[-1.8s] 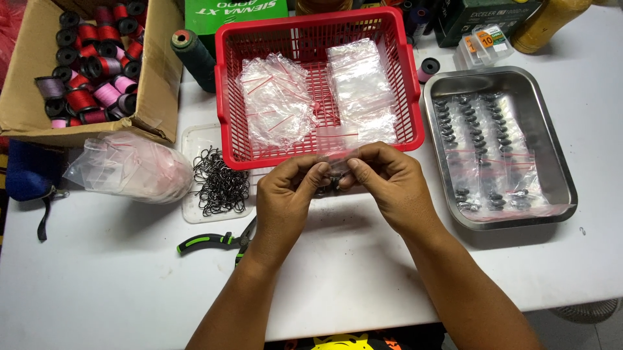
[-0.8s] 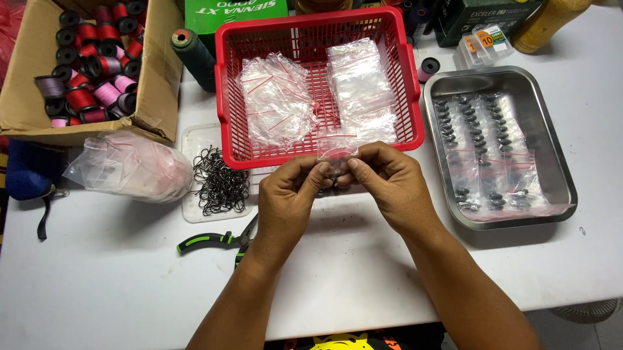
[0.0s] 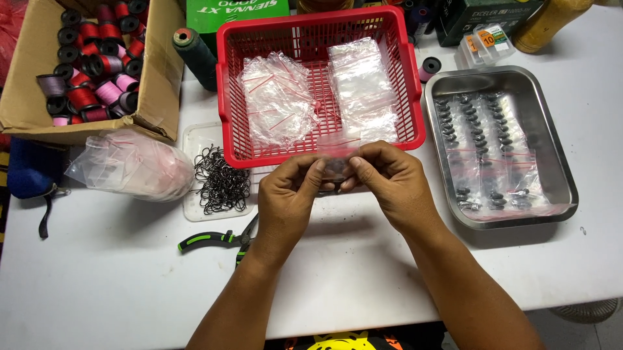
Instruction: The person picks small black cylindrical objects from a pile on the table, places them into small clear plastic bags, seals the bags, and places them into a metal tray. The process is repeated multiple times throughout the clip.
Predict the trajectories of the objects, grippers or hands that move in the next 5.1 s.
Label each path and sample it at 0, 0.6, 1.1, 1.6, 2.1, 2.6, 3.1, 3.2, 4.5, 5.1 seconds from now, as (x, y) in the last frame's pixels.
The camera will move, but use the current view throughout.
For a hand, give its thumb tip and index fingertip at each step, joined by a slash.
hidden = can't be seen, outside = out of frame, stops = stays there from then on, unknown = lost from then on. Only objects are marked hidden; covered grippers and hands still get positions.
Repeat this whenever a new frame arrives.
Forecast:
left hand: (324, 161)/(331, 158) (345, 178)/(336, 153) (338, 173)/(333, 152) (329, 166)/(330, 161) (321, 163)/(329, 160) (327, 166)/(334, 161) (327, 168)/(334, 162) (329, 167)/(334, 160) (320, 162)/(330, 159) (335, 171)/(336, 161)
right hand: (351, 160)/(347, 159) (356, 157)/(350, 157) (342, 172)/(339, 162) (347, 164)/(344, 163) (350, 163)/(346, 161) (350, 161)/(345, 159) (353, 159)/(345, 157) (352, 159)/(344, 157) (350, 159)/(342, 157) (344, 168)/(342, 160)

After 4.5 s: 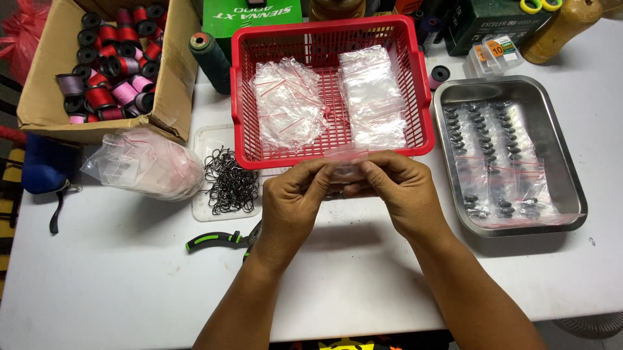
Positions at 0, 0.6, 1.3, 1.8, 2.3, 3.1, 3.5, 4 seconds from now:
small clear zip bag with black weight: (346, 165) (345, 166) (344, 168) (345, 168) (346, 171) (350, 176) stops
left hand: (331, 164)/(340, 161) (345, 173)/(347, 164) (331, 166)/(339, 167) (332, 166)/(339, 166) (335, 169)/(343, 169) (342, 171)/(346, 173) (342, 170)/(348, 169) (345, 171)/(348, 167)
right hand: (359, 162)/(352, 160) (353, 171)/(351, 163) (361, 162)/(352, 160) (361, 161)/(352, 161) (354, 168)/(350, 165) (357, 170)/(350, 165) (358, 169)/(351, 165) (363, 174)/(353, 170)

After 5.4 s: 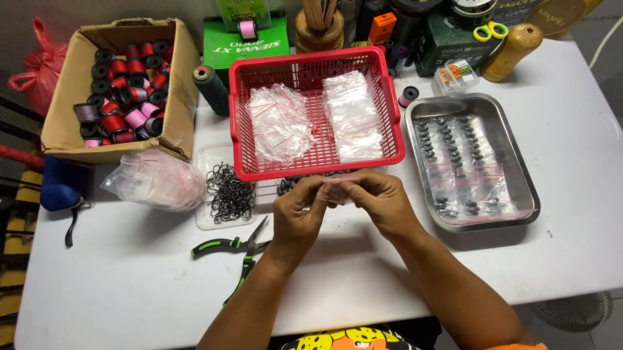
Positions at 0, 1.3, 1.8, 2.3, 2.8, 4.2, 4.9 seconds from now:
left hand: (330, 182)/(335, 182) (339, 186)/(341, 185) (342, 187)/(343, 187) (339, 187)/(342, 187) stops
right hand: (333, 184)/(326, 180) (338, 186)/(335, 181) (343, 187)/(340, 184) (344, 189)/(341, 187) (344, 189)/(338, 189) (347, 187)/(336, 185) (352, 184)/(337, 184)

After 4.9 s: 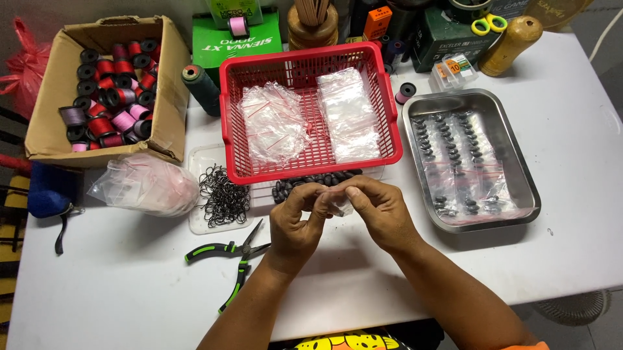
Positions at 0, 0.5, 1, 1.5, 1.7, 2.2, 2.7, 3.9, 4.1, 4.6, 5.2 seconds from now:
small clear zip bag with black weight: (339, 202) (338, 201) (337, 202) (342, 190) (336, 189) (325, 193) (332, 192) (341, 200) stops
left hand: (330, 194)/(330, 191) (327, 193)/(327, 191) (327, 194)/(327, 192) (327, 196)/(312, 180) (347, 208)/(331, 183) (313, 187)/(318, 177) (319, 185)/(322, 177) (335, 194)/(333, 190) (332, 195)/(332, 193) (333, 196)/(331, 196) (336, 198)/(332, 200)
right hand: (348, 188)/(333, 188) (345, 192)/(333, 186) (343, 189)/(333, 185) (356, 180)/(341, 174) (350, 184)/(339, 174) (351, 200)/(331, 177) (342, 191)/(338, 185) (335, 196)/(332, 191) (335, 195)/(331, 191) (335, 199)/(330, 194) (337, 199)/(334, 196)

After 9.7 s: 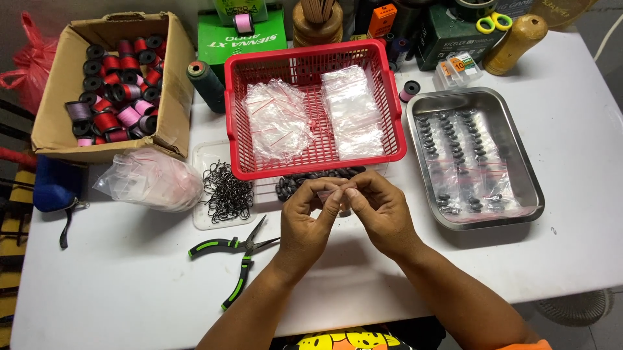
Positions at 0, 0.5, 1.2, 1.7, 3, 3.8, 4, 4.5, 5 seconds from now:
small clear zip bag with black weight: (341, 199) (341, 200) (342, 198) (346, 190) (350, 187) (347, 194) (346, 195) (354, 159) (347, 188)
left hand: (344, 190)/(341, 191) (342, 189)/(341, 190) (335, 188)/(338, 181) (360, 209)/(353, 178) (354, 195)/(348, 191) (349, 197)/(343, 185) (351, 196)/(343, 191) (353, 204)/(335, 177) (352, 204)/(340, 186)
right hand: (348, 191)/(341, 192) (342, 195)/(338, 194) (349, 187)/(341, 188) (364, 178)/(355, 178) (350, 210)/(346, 170) (355, 201)/(352, 197) (355, 201)/(353, 199) (357, 162)/(363, 167) (357, 194)/(361, 195)

